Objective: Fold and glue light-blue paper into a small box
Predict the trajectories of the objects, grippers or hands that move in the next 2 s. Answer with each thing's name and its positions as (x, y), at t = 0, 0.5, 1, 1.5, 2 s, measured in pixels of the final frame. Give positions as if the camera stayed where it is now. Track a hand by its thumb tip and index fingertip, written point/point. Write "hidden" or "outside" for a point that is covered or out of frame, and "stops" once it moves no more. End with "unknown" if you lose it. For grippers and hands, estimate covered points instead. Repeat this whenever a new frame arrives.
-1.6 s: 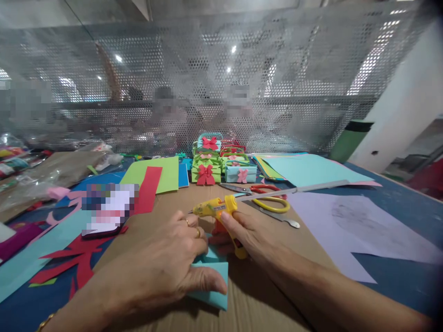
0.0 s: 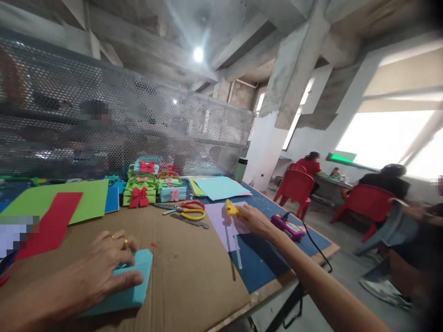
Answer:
light-blue folded paper box: (128, 281) (123, 280) (114, 281) (120, 291) (125, 285)
left hand: (139, 276)/(134, 275) (142, 273)/(130, 274) (107, 255)/(106, 252) (121, 257)/(110, 255) (135, 255)/(126, 260)
right hand: (234, 219)/(233, 212) (229, 208)/(225, 206) (148, 242)/(146, 244) (132, 253)/(131, 250) (135, 250)/(144, 253)

